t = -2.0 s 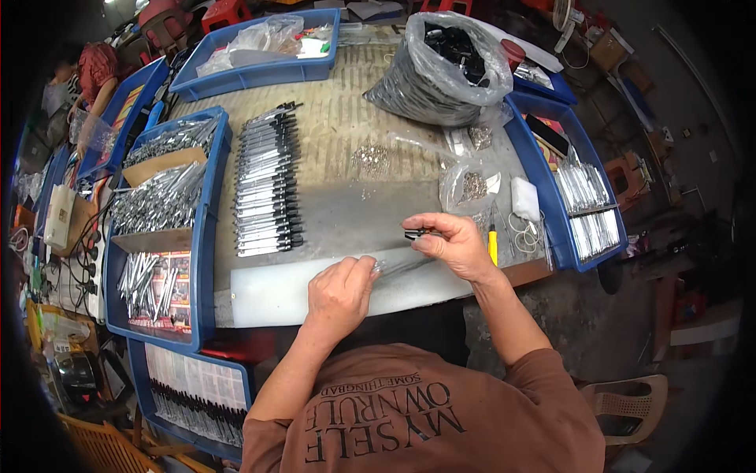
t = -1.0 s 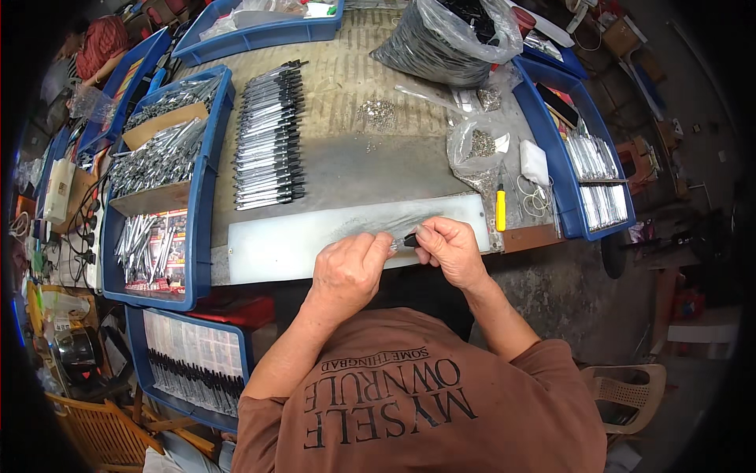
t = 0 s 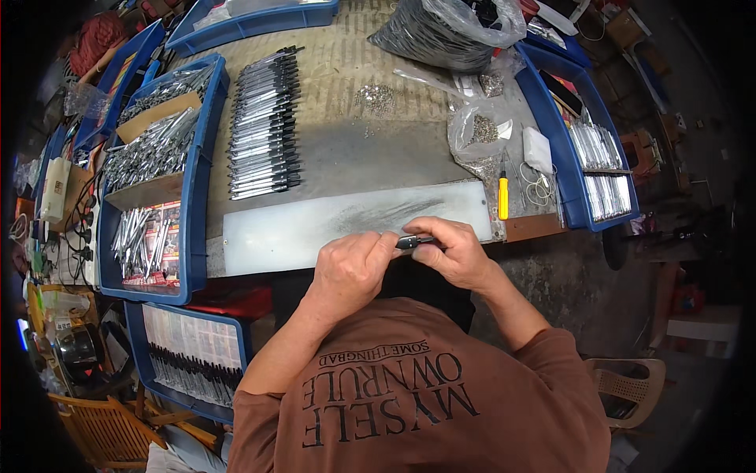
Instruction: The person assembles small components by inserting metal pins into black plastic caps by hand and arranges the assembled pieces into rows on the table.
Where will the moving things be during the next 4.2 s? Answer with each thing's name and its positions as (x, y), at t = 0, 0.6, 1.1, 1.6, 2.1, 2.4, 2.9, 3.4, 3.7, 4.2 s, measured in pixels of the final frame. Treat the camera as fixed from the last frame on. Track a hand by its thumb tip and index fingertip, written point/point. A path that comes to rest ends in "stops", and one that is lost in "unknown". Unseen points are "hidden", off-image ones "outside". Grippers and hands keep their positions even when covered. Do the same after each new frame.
black plastic pen grip: (409, 242) (411, 257) (413, 256) (413, 249) (406, 229) (405, 222) stops
left hand: (395, 251)/(390, 239) (399, 262)/(394, 250) (401, 261)/(396, 249) (398, 255)/(394, 242) (392, 236)/(390, 228) (394, 228)/(387, 225) (394, 228)/(388, 223) unknown
right hand: (412, 248)/(412, 234) (416, 266)/(416, 249) (420, 264)/(420, 248) (418, 258)/(420, 237) (439, 228)/(437, 205) (493, 141)/(492, 133) (477, 137)/(480, 138) (483, 138)/(482, 138) (483, 129)/(483, 128) (416, 213)/(414, 211)

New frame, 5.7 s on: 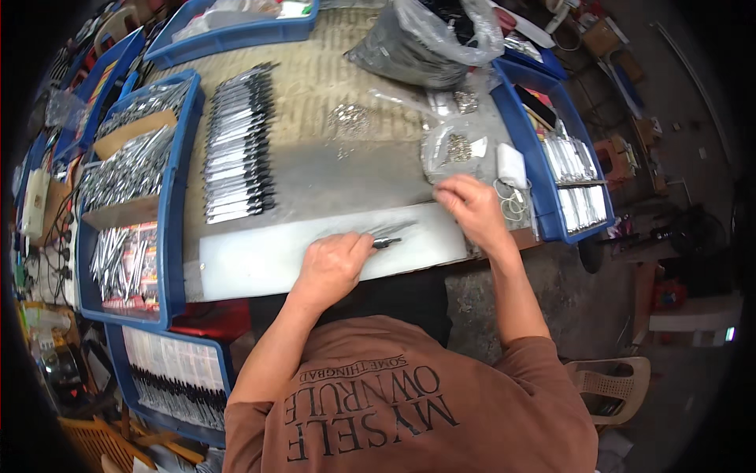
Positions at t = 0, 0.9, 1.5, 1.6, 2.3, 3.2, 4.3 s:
small metal pen tip: hidden hidden hidden hidden (428, 186) (389, 239) (392, 240)
right hand: (440, 197)/(438, 189) (449, 153)/(452, 154) (455, 155)/(453, 155) (454, 155)/(453, 155) (429, 186)/(426, 186) (393, 240)/(393, 235) (395, 238)/(395, 234)

